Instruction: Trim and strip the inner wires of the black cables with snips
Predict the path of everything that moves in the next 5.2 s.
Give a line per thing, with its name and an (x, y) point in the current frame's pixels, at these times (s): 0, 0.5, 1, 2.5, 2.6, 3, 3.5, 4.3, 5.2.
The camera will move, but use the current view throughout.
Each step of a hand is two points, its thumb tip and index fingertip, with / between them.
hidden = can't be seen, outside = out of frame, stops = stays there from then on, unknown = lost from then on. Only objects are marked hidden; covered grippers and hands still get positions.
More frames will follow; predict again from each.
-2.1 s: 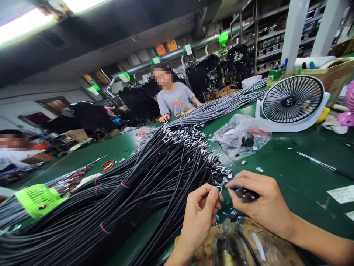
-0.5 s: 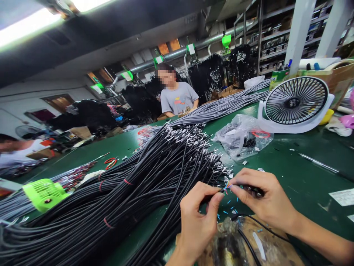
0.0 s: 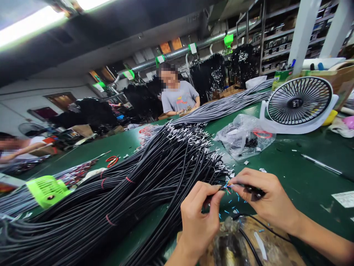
black thread snips: (253, 191) (254, 186) (253, 185) hidden hidden (243, 183) (248, 191) (255, 189) (260, 178)
black cable with exposed wires: hidden hidden hidden (224, 181) (223, 183) (221, 188) (222, 192) (230, 192) (222, 200)
left hand: (219, 192)/(224, 194) (220, 193)/(223, 196) (220, 196)/(225, 199) (231, 183)/(230, 171) (231, 186)/(230, 178) (226, 189)/(230, 201) (227, 193)/(230, 210) (225, 200)/(236, 190) (236, 203)/(238, 206)

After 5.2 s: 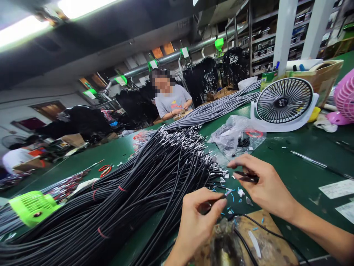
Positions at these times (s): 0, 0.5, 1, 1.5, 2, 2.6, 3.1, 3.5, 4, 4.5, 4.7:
black thread snips: (248, 177) (242, 188) (237, 184) (238, 194) (238, 194) (238, 196) (237, 196) (240, 193) (240, 193) (239, 182) (240, 188)
black cable with exposed wires: (215, 202) (216, 195) (216, 194) (210, 195) (211, 195) (209, 198) (209, 197) (210, 196) (210, 197) (212, 200) (217, 201)
left hand: (228, 203)/(230, 206) (223, 194)/(225, 203) (218, 198)/(222, 190) (208, 203)/(220, 212) (204, 203)/(221, 203) (206, 204)/(221, 203) (206, 204)/(220, 200) (208, 200)/(212, 196) (212, 194)/(215, 214) (218, 199)/(221, 201) (220, 196)/(223, 212)
right hand: (233, 177)/(229, 175) (228, 191)/(227, 189) (222, 188)/(223, 195) (221, 192)/(213, 193) (222, 192)/(214, 194) (221, 194)/(212, 193) (221, 195)/(211, 193) (223, 191)/(213, 190) (225, 191)/(215, 189) (223, 192)/(228, 196) (224, 197)/(229, 198)

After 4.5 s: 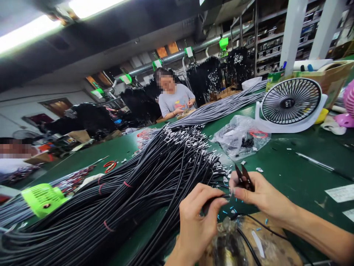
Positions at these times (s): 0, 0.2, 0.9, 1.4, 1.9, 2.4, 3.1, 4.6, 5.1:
black thread snips: (244, 181) (245, 188) (262, 147) (253, 181) (240, 183) (245, 189) (245, 191) hidden (242, 176)
black cable with exposed wires: (217, 199) (221, 199) (216, 194) (221, 193) (215, 190) (217, 191) (217, 192) (218, 199) (216, 196)
left hand: (222, 198)/(226, 200) (225, 195)/(228, 211) (220, 193)/(223, 200) (223, 193)/(226, 201) (211, 195)/(218, 198) (213, 194)/(219, 198) (213, 199)/(220, 199) (224, 198)/(225, 199) (222, 192)/(226, 203)
right hand: (229, 190)/(233, 195) (229, 195)/(234, 197) (245, 150)/(245, 164) (232, 184)/(235, 191) (229, 182)/(219, 178) (227, 186)/(221, 194) (226, 187)/(221, 196) unknown

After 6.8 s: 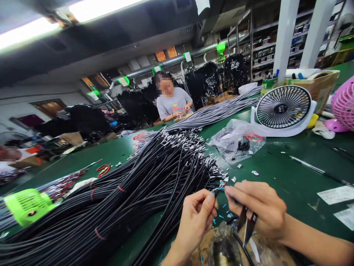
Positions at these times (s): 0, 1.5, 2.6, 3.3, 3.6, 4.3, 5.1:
black thread snips: (247, 222) (249, 188) (247, 192) (246, 194) (245, 191) (249, 184) (248, 188)
black cable with exposed wires: (213, 194) (214, 198) (212, 196) (213, 199) (214, 199) stops
left hand: (216, 193)/(214, 212) (218, 199)/(217, 208) (215, 197)/(214, 207) (214, 201)/(214, 210) (215, 201)/(215, 211) (219, 202)/(220, 211) (218, 197)/(215, 218)
right hand: (231, 201)/(223, 195) (230, 187)/(229, 192) (232, 190)/(225, 186) (228, 193)/(223, 195) (229, 193)/(226, 196) (229, 189)/(228, 193) (228, 188)/(229, 197)

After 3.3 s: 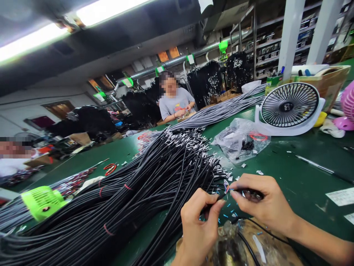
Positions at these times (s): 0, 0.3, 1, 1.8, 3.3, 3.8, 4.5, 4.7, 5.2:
black thread snips: (252, 194) (250, 191) (254, 184) (253, 188) (254, 194) (248, 179) (249, 188) (243, 187) (254, 179)
black cable with exposed wires: (218, 198) (219, 199) (222, 200) (221, 200) (220, 197) (221, 199) (217, 195) (218, 197) (217, 207)
left hand: (218, 200)/(219, 209) (219, 201)/(220, 210) (223, 201)/(224, 210) (223, 196)/(220, 218) (223, 200)/(222, 208) (223, 199)/(223, 211) (220, 195)/(221, 196) (221, 198)/(228, 189) (220, 206)/(216, 208)
right hand: (233, 193)/(228, 194) (233, 193)/(231, 196) (234, 188)/(233, 193) (233, 188)/(234, 197) (237, 194)/(232, 195) (233, 189)/(226, 188) (229, 193)/(229, 197) (225, 198)/(229, 205) (233, 188)/(229, 188)

